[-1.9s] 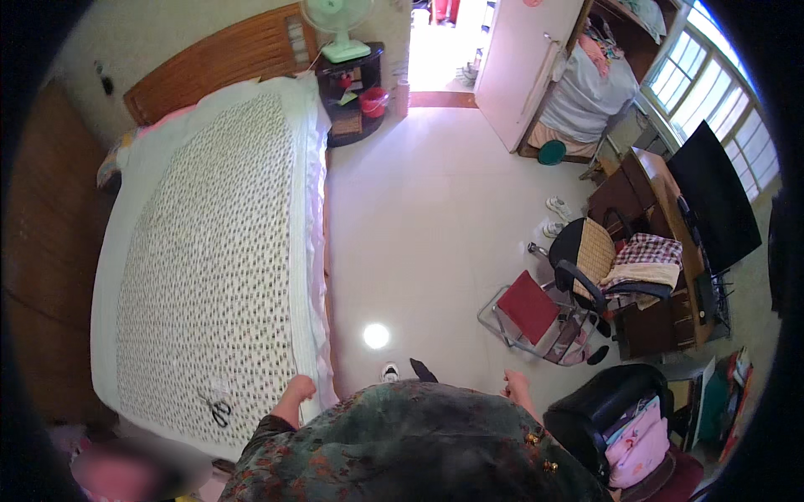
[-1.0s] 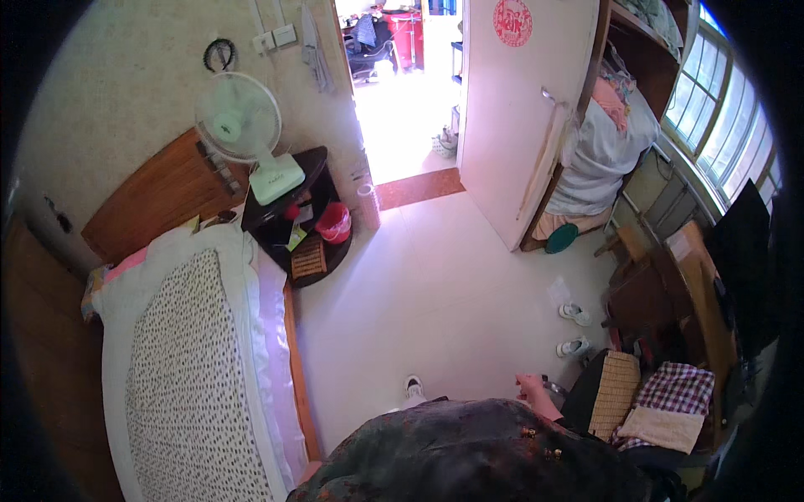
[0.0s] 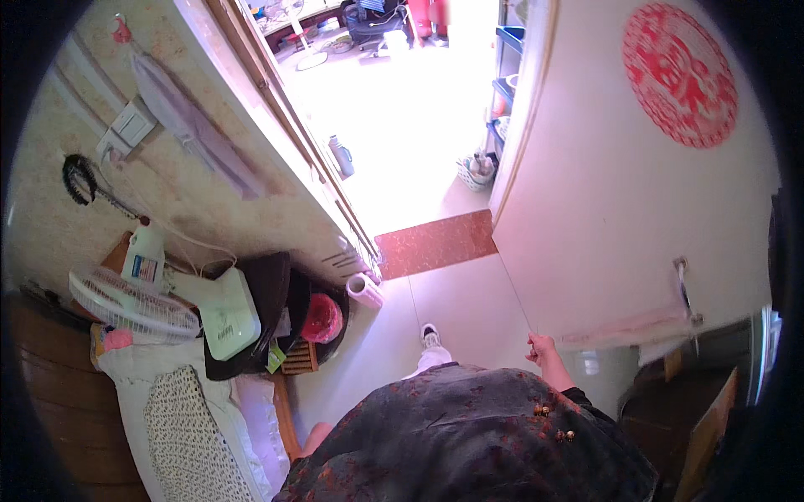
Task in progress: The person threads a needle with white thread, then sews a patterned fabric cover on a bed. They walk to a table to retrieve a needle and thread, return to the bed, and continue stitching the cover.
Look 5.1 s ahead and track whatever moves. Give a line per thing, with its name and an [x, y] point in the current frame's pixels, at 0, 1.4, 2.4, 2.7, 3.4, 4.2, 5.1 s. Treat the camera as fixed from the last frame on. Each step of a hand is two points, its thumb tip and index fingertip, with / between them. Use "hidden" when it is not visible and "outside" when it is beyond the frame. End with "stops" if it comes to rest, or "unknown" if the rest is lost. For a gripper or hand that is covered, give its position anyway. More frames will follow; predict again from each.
sewing needle: hidden hidden hidden [353, 85] [355, 80] [327, 83] hidden
left hand: [339, 431]/[334, 440] [367, 181]/[370, 186] [277, 139]/[282, 140] [270, 126]/[270, 128] [273, 135]/[275, 138] [274, 130]/[274, 133] [261, 123]/[262, 126]
right hand: [528, 334]/[528, 341] [419, 114]/[423, 116] [359, 88]/[362, 89] [354, 88]/[357, 89] [356, 83]/[359, 84] [329, 86]/[332, 87] [293, 90]/[297, 92]

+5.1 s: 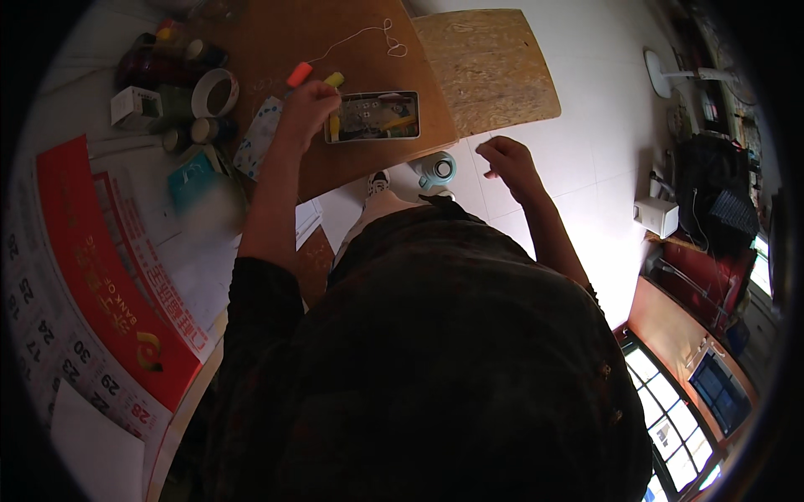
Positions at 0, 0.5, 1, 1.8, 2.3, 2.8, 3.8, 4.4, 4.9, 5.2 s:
length of dark blue thread: hidden hidden hidden hidden hidden hidden [353, 74] [364, 42] [357, 3] [360, 2]
sewing needle: hidden hidden hidden hidden hidden hidden [358, 80] [376, 78] [396, 77] [410, 77]
left hand: [340, 97]/[337, 97] [346, 96]/[342, 97] [345, 112]/[343, 112] [312, 88]/[310, 88] [286, 68]/[287, 71] [298, 51]/[299, 54] [327, 51]/[326, 54] outside unknown
right hand: [482, 147]/[481, 155] [389, 122]/[388, 115] [371, 105]/[375, 106] [405, 107]/[407, 110] [412, 117]/[412, 116] [385, 83]/[385, 79] [370, 86]/[367, 84] [373, 72]/[371, 71] [401, 75]/[399, 78] [426, 62]/[423, 58]

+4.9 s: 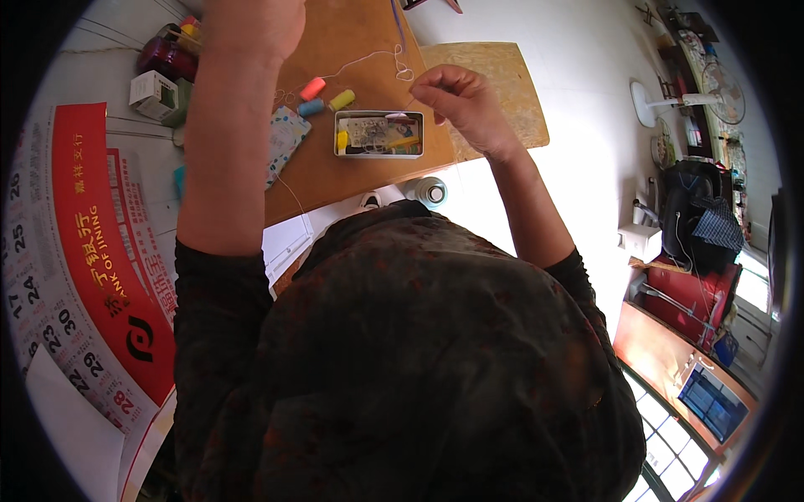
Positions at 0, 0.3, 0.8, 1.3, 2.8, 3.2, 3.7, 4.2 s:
length of dark blue thread: [397, 20] [415, 17] [376, 23] [368, 42] [386, 44] [380, 54] [407, 115] [389, 91]
sewing needle: [417, 90] [432, 89] [426, 80] hidden [379, 29] [386, 62] [392, 96] [387, 90]
right hand: [418, 91]/[415, 93] [447, 77]/[444, 75] [432, 92]/[433, 93] [432, 103]/[432, 105] [395, 29]/[391, 25] [390, 46]/[385, 41] [413, 95]/[410, 94] [401, 86]/[394, 84]

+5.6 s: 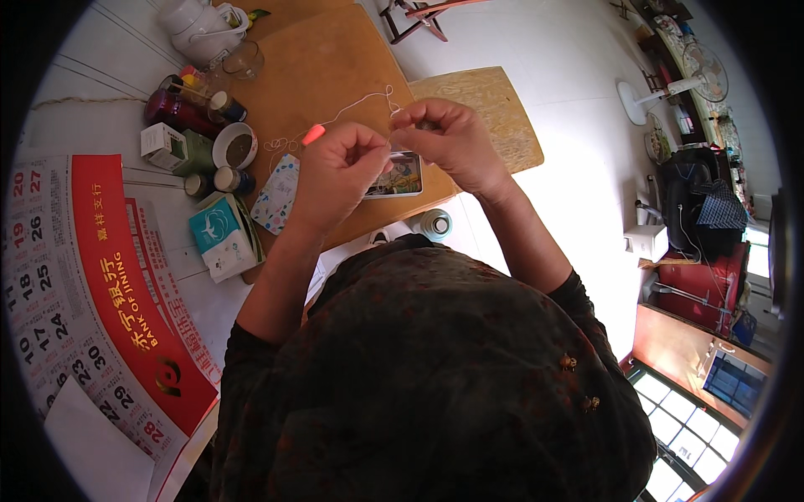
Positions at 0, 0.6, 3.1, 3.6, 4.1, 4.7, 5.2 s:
length of dark blue thread: [392, 136] [386, 136] hidden [168, 212] [208, 199] [256, 187] [315, 176]
right hand: [401, 136]/[397, 129] [400, 145]/[398, 146] [382, 150]/[381, 150] [374, 136]/[373, 138] [380, 154]/[385, 153] [389, 174]/[390, 173] [393, 171]/[398, 172]

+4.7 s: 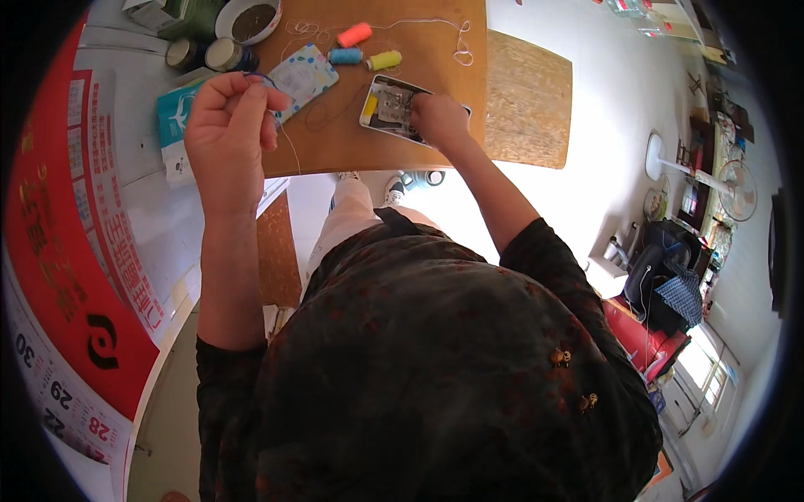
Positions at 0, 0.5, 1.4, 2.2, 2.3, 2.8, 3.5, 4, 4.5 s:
length of dark blue thread: [266, 83] [354, 93] [428, 98] [397, 67] [395, 67] [414, 85] [423, 77] [339, 61] hidden
sewing needle: hidden hidden [435, 113] hidden hidden hidden [443, 96] [496, 99] [523, 114]
left hand: [256, 84]/[257, 82] [356, 96]/[361, 91] [432, 104]/[430, 95] [400, 72]/[398, 69] [402, 74]/[400, 71] [414, 84]/[413, 81] [420, 81]/[425, 77] [343, 66]/[340, 69] [408, 82]/[403, 79]
right hand: [421, 114]/[421, 112] [436, 118]/[439, 121] [443, 115]/[443, 115] [450, 103]/[451, 99] [448, 98]/[449, 91] [433, 100]/[433, 99] [457, 102]/[451, 103] [497, 91]/[491, 88] [531, 102]/[526, 98]

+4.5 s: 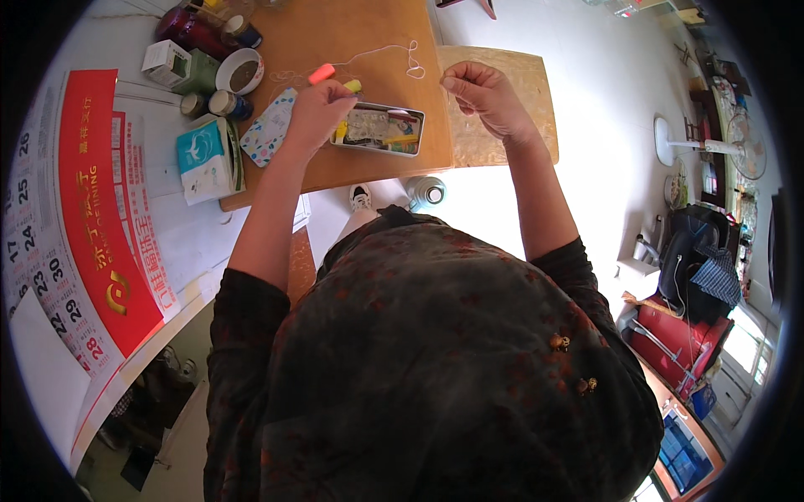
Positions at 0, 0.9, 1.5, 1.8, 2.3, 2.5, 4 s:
sewing needle: [445, 95] hidden hidden hidden hidden hidden [393, 122]
left hand: [354, 99]/[352, 98] [336, 143]/[330, 123] [354, 98]/[353, 98] [402, 120]/[407, 112] [418, 145]/[421, 143] [408, 150]/[410, 147] [313, 106]/[305, 97]
right hand: [447, 82]/[445, 81] [483, 127]/[483, 129] [490, 136]/[487, 138] [479, 140]/[478, 143] [429, 153]/[430, 159] [414, 161]/[416, 166] [417, 108]/[417, 111]

